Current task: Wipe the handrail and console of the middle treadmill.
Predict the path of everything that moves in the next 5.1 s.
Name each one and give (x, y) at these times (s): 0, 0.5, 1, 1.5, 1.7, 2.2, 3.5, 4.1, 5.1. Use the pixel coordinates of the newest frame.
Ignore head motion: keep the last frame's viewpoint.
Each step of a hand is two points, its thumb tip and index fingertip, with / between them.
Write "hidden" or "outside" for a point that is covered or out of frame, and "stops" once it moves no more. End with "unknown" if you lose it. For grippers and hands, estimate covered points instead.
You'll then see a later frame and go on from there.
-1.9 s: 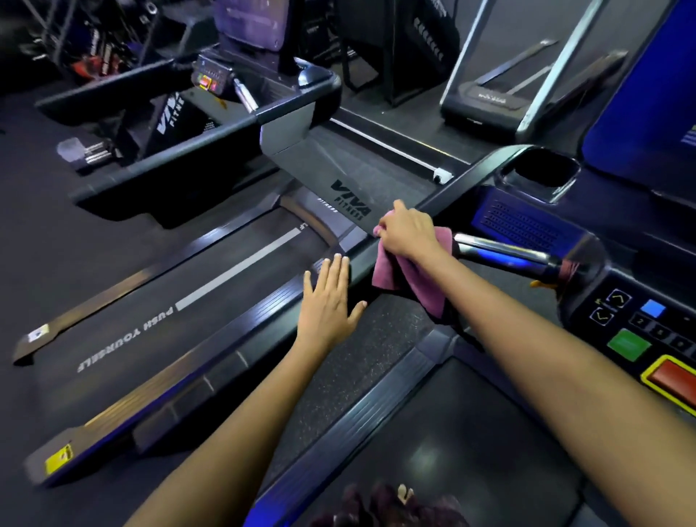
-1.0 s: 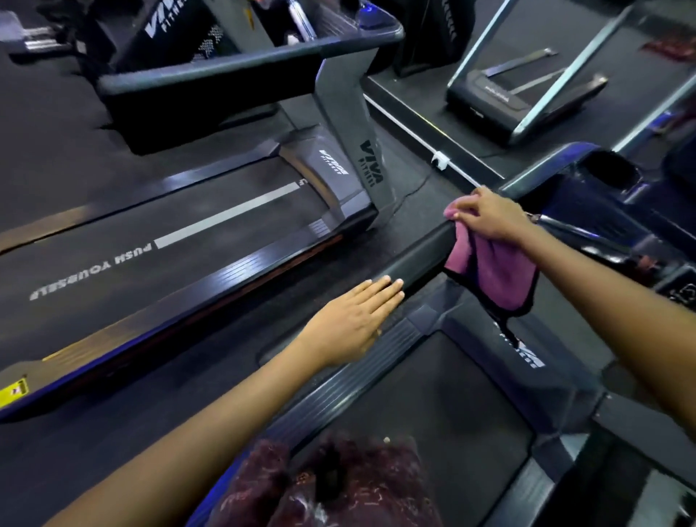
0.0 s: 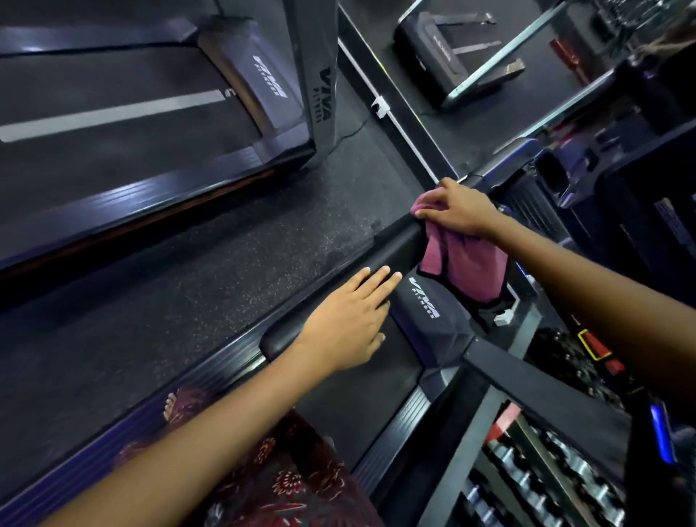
pink towel with black trim: (465, 255) (462, 250) (449, 256) (425, 266) (433, 260) (438, 260) (418, 265) (405, 285) (406, 296)
left hand: (391, 329)/(395, 288) (346, 330)/(371, 279) (348, 351)/(315, 297) (367, 346)/(303, 330) (355, 311)/(311, 335) (345, 283)/(316, 303) (348, 286)/(321, 294) (343, 281)/(319, 293) (300, 304)/(296, 338)
right hand: (415, 213)/(413, 208) (409, 214)/(408, 211) (382, 225)/(387, 222) (355, 246)/(361, 243) (371, 243)/(373, 237) (382, 226)/(389, 222) (361, 255)/(351, 257) (366, 266)/(370, 263) (379, 265)/(383, 263)

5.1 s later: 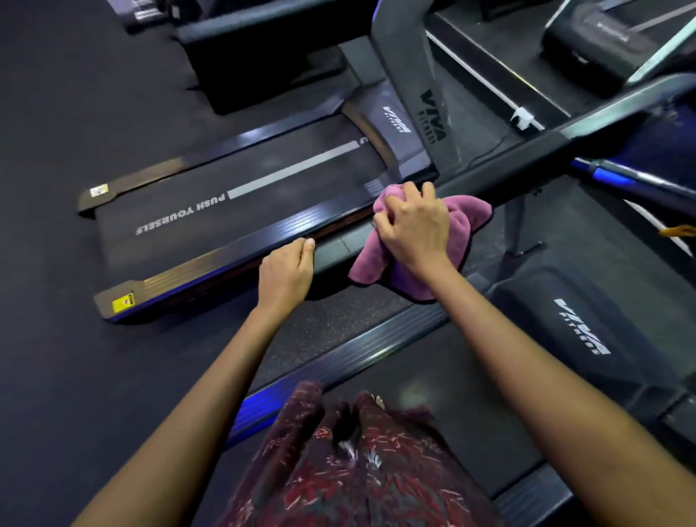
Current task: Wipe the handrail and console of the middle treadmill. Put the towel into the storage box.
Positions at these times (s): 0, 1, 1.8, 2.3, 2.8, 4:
pink towel with black trim: (422, 246) (315, 313) (216, 360) (113, 377) outside outside
left hand: (307, 238)/(303, 264) (273, 240)/(300, 258) (197, 329)/(195, 322) (68, 374)/(54, 353) outside outside
right hand: (384, 212)/(397, 215) (293, 308)/(284, 288) (218, 355)/(226, 312) (96, 339)/(70, 338) outside outside

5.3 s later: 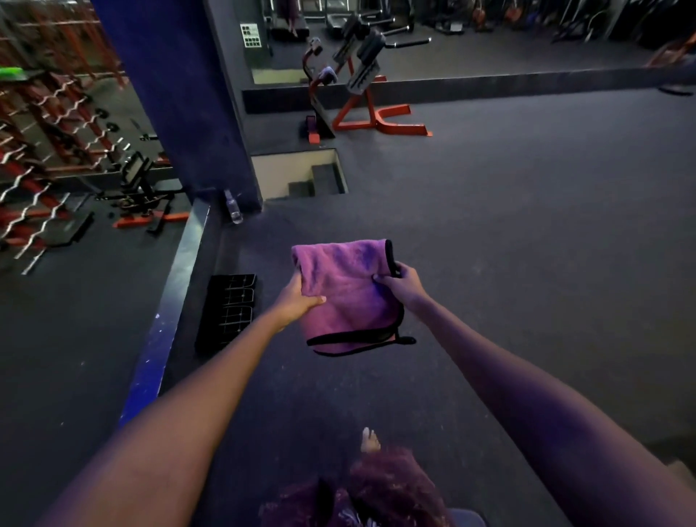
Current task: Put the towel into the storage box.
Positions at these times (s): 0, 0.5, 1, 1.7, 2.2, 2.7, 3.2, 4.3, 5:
pink towel with black trim: (348, 297) (401, 259) (457, 207) (573, 174) (639, 167) outside outside outside outside
left hand: (326, 298)/(304, 259) (388, 260)/(375, 235) (447, 204)/(440, 186) (568, 161)/(565, 154) (631, 157)/(632, 145) outside outside outside outside
right hand: (373, 278)/(378, 270) (419, 252)/(423, 246) (476, 204)/(479, 199) (592, 174)/(597, 171) (660, 166)/(667, 165) outside outside outside outside

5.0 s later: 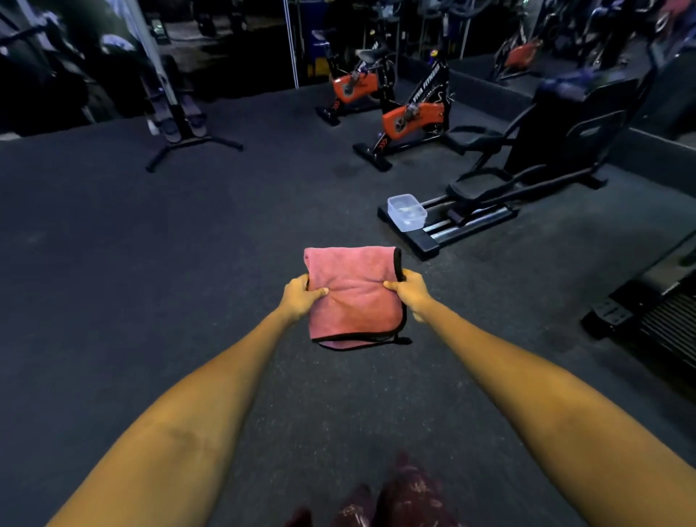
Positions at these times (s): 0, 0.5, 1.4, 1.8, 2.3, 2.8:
pink towel with black trim: (355, 296) (366, 200) (374, 139) (388, 133) (400, 147) (408, 185)
left hand: (325, 291)/(317, 285) (346, 189)/(343, 188) (364, 125)/(363, 129) (382, 122)/(380, 125) (392, 140)/(399, 139) (397, 179)/(405, 181)
right hand: (385, 284)/(387, 274) (386, 190)/(389, 187) (389, 137)/(391, 138) (402, 133)/(404, 135) (407, 153)/(413, 151) (411, 188)/(418, 189)

